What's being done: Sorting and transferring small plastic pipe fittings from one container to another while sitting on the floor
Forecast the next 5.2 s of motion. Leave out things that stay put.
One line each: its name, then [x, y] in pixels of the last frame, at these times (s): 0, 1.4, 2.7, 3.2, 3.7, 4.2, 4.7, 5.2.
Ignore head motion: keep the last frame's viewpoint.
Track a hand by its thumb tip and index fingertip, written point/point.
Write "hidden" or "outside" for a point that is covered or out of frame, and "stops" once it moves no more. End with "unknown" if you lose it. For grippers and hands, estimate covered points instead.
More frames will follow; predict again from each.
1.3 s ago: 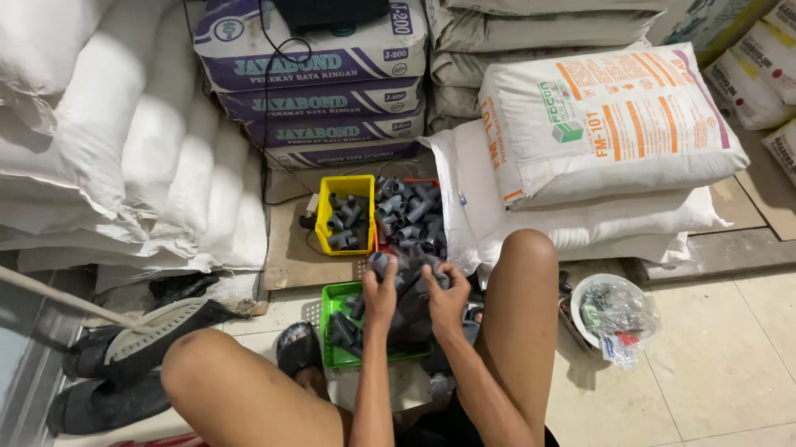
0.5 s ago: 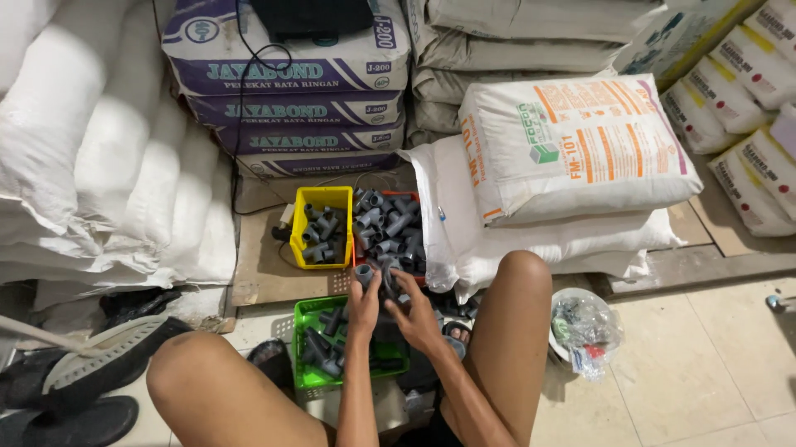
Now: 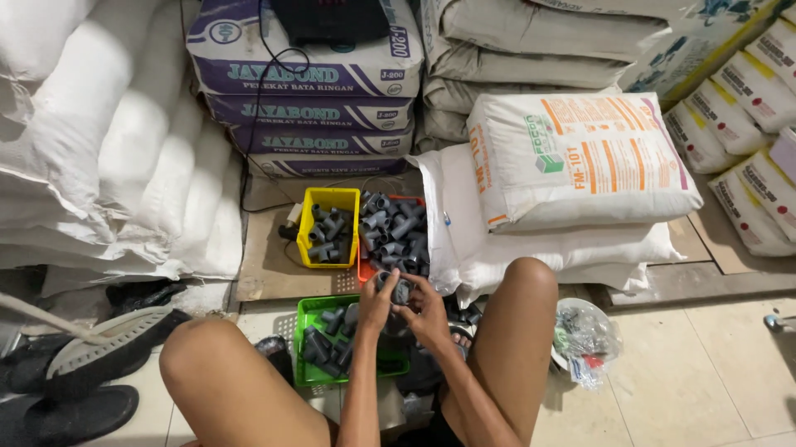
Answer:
gray cloth rag: [400, 310] [409, 308] [381, 317] [425, 332] [389, 322] [381, 311] [411, 323] [382, 314]
gray PVC tee fitting: [387, 284] [370, 315] [355, 302] [373, 297] [374, 295] [349, 307] [379, 300] [352, 306]
left hand: [400, 273]/[400, 282] [357, 274]/[358, 276] [339, 273]/[343, 278] [384, 283]/[379, 291] [373, 268]/[371, 284] [351, 300]/[343, 296] [366, 289]/[358, 290] [343, 284]/[350, 291]
right hand: [395, 307]/[399, 275] [383, 309]/[388, 278] [377, 301]/[388, 290] [376, 313]/[384, 277] [380, 301]/[384, 283] [390, 294]/[391, 268] [390, 280]/[364, 272] [374, 319]/[378, 273]

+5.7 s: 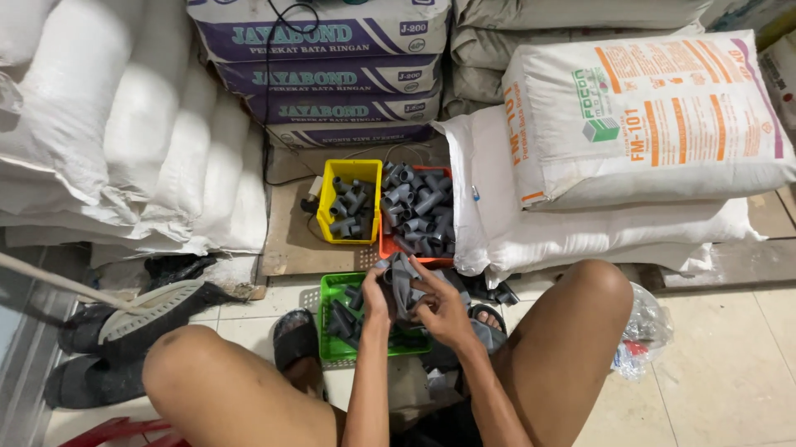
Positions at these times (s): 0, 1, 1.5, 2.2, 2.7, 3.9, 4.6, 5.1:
gray cloth rag: [405, 288] [428, 307] [424, 310] [433, 308] [416, 312] [443, 292] [445, 278] [431, 290]
gray PVC tee fitting: [387, 277] [429, 280] [430, 275] [431, 277] [417, 273] hidden hidden hidden
gray PVC tee fitting: hidden hidden hidden hidden hidden [415, 238] [413, 263] [412, 281]
left hand: [384, 267]/[390, 265] [398, 252]/[409, 252] [437, 278]/[438, 257] [436, 280]/[437, 261] [422, 265]/[414, 257] [424, 240]/[411, 239] [409, 263]/[417, 261] [419, 274]/[421, 268]
right hand: [424, 309]/[413, 257] [447, 275]/[452, 266] [446, 276]/[438, 278] [447, 274]/[439, 278] [430, 291]/[423, 264] [410, 338]/[435, 288] [479, 261]/[468, 272] [421, 283]/[431, 260]

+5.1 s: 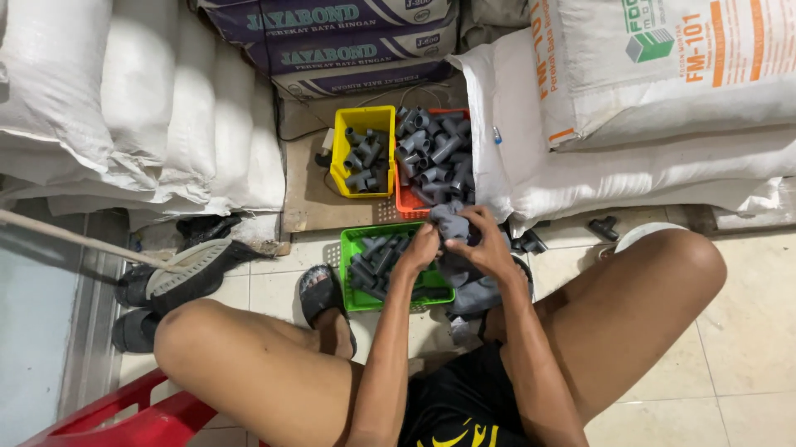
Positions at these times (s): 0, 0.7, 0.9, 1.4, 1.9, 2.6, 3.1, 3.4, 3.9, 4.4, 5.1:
gray cloth rag: [458, 246] [478, 252] [483, 246] [465, 257] [459, 254] [460, 246] [458, 256] [460, 255] [457, 249] [464, 247] [466, 244]
gray PVC tee fitting: [439, 236] [446, 225] [457, 226] [481, 229] [478, 228] [467, 229] [471, 227] [473, 227] [478, 233] [480, 224] [466, 215]
left hand: [445, 228]/[448, 221] [436, 204]/[442, 212] [436, 207]/[446, 221] [483, 238]/[483, 260] [475, 224]/[466, 221] [449, 216]/[448, 209] [471, 211]/[460, 218] [466, 209]/[452, 211] [460, 233]/[455, 214] [460, 211]/[451, 208] [447, 201]/[456, 220]
right hand: [444, 241]/[454, 216] [452, 226]/[456, 217] [455, 230]/[456, 202] [507, 210]/[491, 229] [510, 211]/[499, 222] [460, 234]/[464, 214] [471, 220]/[473, 226] [457, 222]/[464, 200] [469, 228]/[468, 221] [468, 215]/[474, 208] [483, 218]/[477, 218]

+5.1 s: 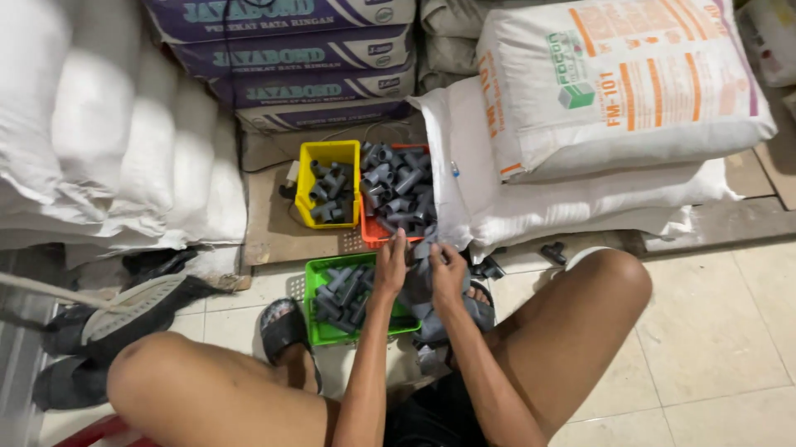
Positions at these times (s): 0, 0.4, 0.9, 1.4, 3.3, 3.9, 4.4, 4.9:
gray PVC tee fitting: [419, 243] [412, 238] [403, 241] [410, 247] [401, 242] hidden hidden [399, 253]
left hand: [401, 231]/[410, 249] [411, 237]/[415, 229] [404, 230]/[405, 229] [405, 239]/[408, 235] [407, 234]/[409, 236] [400, 250]/[400, 242] [406, 252]/[408, 267] [398, 249]/[405, 261]
right hand: [434, 246]/[429, 246] [410, 253]/[415, 240] [410, 250]/[416, 241] [415, 259]/[419, 247] [410, 252]/[414, 250] [425, 247]/[426, 241] [404, 269]/[408, 244] [407, 264]/[417, 255]

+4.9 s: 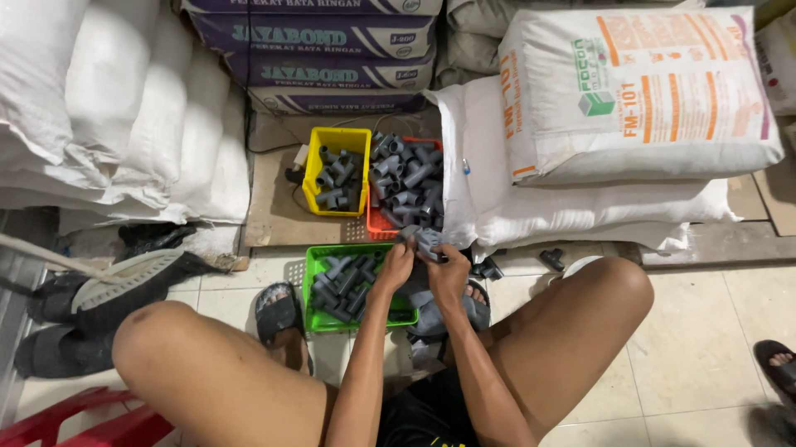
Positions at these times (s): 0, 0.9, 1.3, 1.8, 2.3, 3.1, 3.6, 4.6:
gray cloth rag: [425, 255] [454, 258] [479, 256] [442, 270] [454, 266] [441, 270] [436, 300] [422, 265]
gray PVC tee fitting: [410, 243] [349, 261] hidden hidden hidden hidden hidden hidden
gray PVC tee fitting: hidden hidden hidden [427, 200] [409, 238] [428, 246] [440, 259] [399, 259]
left hand: [410, 240]/[414, 252] [358, 250]/[348, 253] [413, 225]/[410, 205] [435, 207]/[427, 198] [406, 238]/[405, 239] [421, 235]/[424, 234] [431, 255]/[441, 238] [398, 244]/[402, 260]
right hand: [418, 255]/[430, 247] [496, 232]/[491, 241] [549, 242]/[542, 248] [445, 262]/[463, 252] [483, 225]/[478, 246] [431, 263]/[445, 239] [449, 238]/[442, 254] [415, 261]/[424, 247]

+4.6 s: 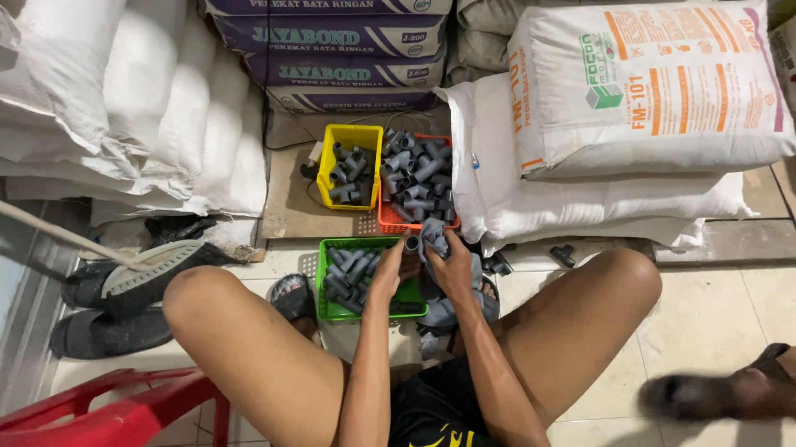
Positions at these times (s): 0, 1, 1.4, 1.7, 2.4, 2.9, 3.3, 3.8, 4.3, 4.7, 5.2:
left hand: [410, 233]/[414, 249] [408, 237]/[410, 226] [408, 227]/[416, 222] [408, 226]/[415, 243] [415, 234]/[412, 219] [404, 225]/[411, 227] [414, 235]/[411, 227] [406, 226]/[411, 252] [420, 246]/[415, 228] [410, 220]/[405, 238] [408, 237]/[420, 226]
right hand: [427, 247]/[436, 234] [417, 247]/[426, 245] [431, 239]/[439, 238] [431, 238]/[433, 230] [429, 242]/[434, 229] [432, 240]/[436, 235] [427, 236]/[432, 237] stops

